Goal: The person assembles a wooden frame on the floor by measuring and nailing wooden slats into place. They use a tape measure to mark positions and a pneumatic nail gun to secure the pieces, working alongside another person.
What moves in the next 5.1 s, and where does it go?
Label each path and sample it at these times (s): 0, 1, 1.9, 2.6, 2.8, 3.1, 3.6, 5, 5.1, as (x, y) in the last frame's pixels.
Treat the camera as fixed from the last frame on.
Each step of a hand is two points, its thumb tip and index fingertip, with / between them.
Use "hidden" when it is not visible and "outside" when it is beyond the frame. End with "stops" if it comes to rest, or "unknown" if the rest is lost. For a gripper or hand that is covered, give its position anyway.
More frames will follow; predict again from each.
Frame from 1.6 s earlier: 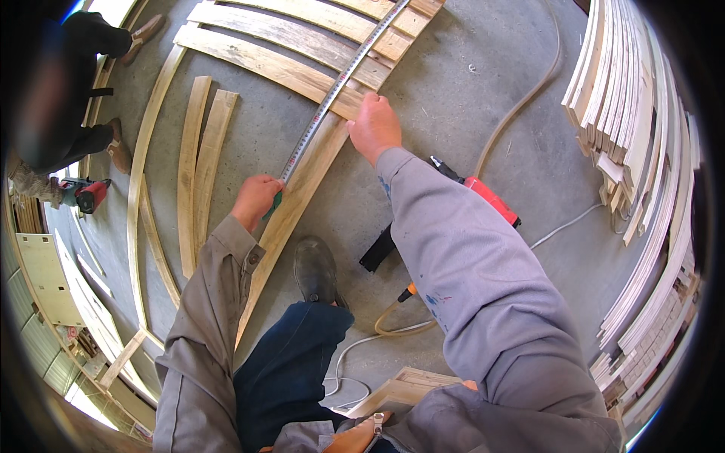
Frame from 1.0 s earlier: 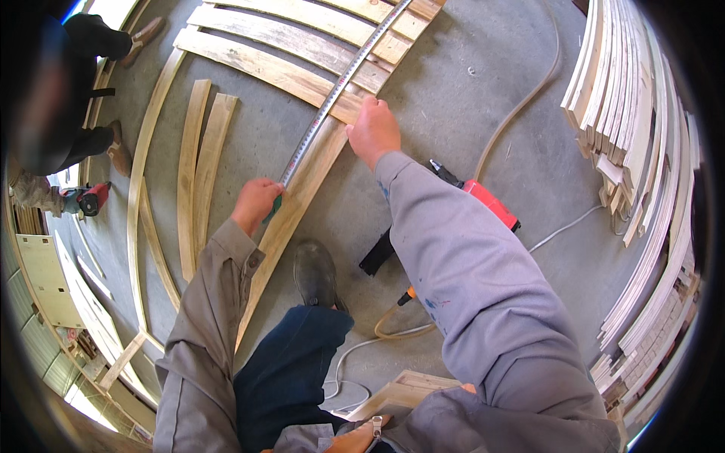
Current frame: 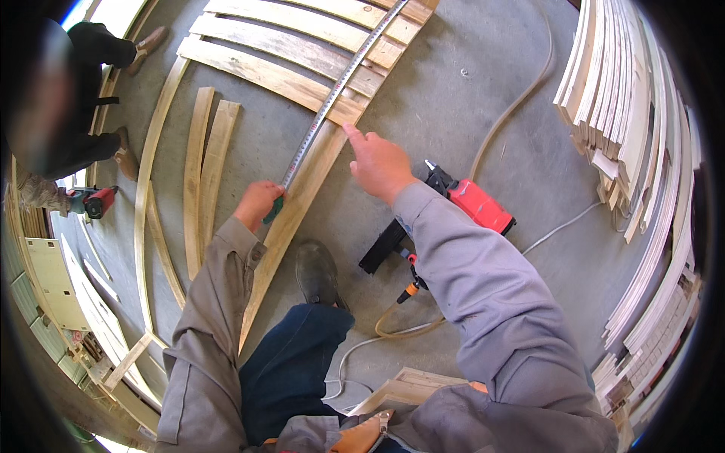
green tape measure: (275, 207) (273, 208) (273, 207) (233, 180) (247, 183) (258, 195) (271, 198) (193, 171) (198, 173)
left hand: (283, 188)/(285, 197) (282, 187)/(284, 197) (281, 188)/(282, 194) (236, 161)/(239, 168) (251, 167)/(253, 172) (268, 179)/(270, 181) (278, 183)/(280, 186) (195, 145)/(199, 151) (197, 149)/(201, 155)
right hand: (358, 161)/(352, 129) (324, 143)/(324, 122) (419, 184)/(422, 154) (433, 198)/(436, 174) (426, 194)/(429, 169) (421, 192)/(424, 167) (424, 199)/(427, 175) (439, 183)/(446, 160) (451, 177)/(461, 157)

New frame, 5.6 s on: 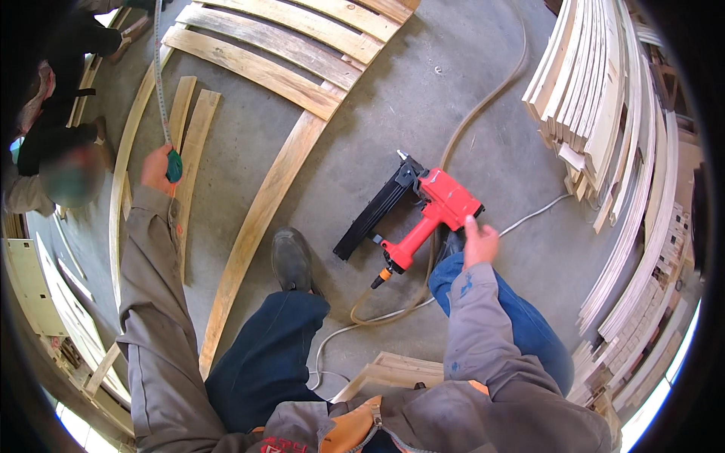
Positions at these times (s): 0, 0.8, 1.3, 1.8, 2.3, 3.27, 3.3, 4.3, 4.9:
green tape measure: (173, 166) (158, 136) (127, 103) hidden hidden hidden hidden hidden hidden
red and black pneumatic nail gun: (425, 211) (424, 209) (425, 183) (310, 143) (318, 207) (299, 147) (299, 149) (445, 379) (595, 430)
left hand: (168, 143)/(173, 149) (144, 122)/(152, 120) (170, 142)/(176, 142) (247, 269)/(254, 268) (250, 273)/(258, 272) (258, 273)/(264, 272) (258, 272)/(265, 272) (231, 339)/(229, 311) (465, 451)/(474, 434)
right hand: (467, 219)/(483, 223) (419, 217)/(422, 215) (444, 190)/(439, 180) (354, 138)/(357, 131) (340, 137)/(342, 128) (331, 140)/(335, 120) (332, 141)/(336, 120) (426, 264)/(430, 255) (602, 309)/(611, 287)

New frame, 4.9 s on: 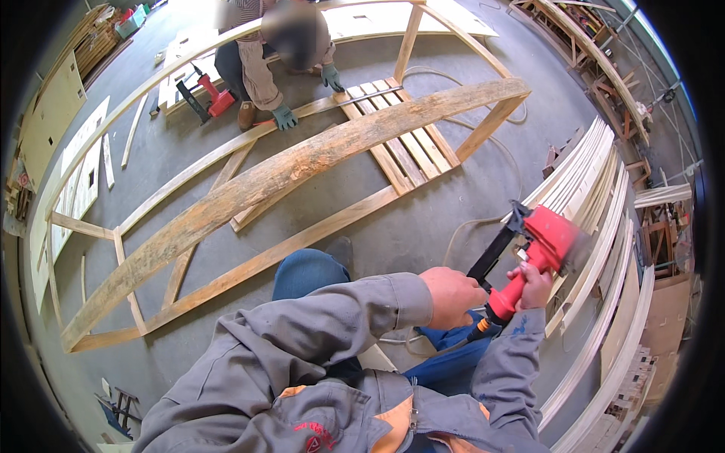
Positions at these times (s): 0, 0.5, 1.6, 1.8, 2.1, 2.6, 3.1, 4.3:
red and black pneumatic nail gun: (530, 255) (538, 264) (541, 275) (536, 274) (537, 273) (530, 272) stops
left hand: (463, 321)/(468, 303) (452, 320)/(454, 305) (444, 320)/(449, 307) (443, 319)/(449, 307) (444, 321)/(450, 308) (447, 314)/(452, 308) (456, 309)/(458, 304) (453, 316)/(455, 306)
right hand: (526, 264)/(530, 258) (538, 274)/(536, 271) (542, 277)/(539, 277) (538, 275)/(535, 275) (536, 273)/(532, 273) (531, 273)/(528, 274) stops

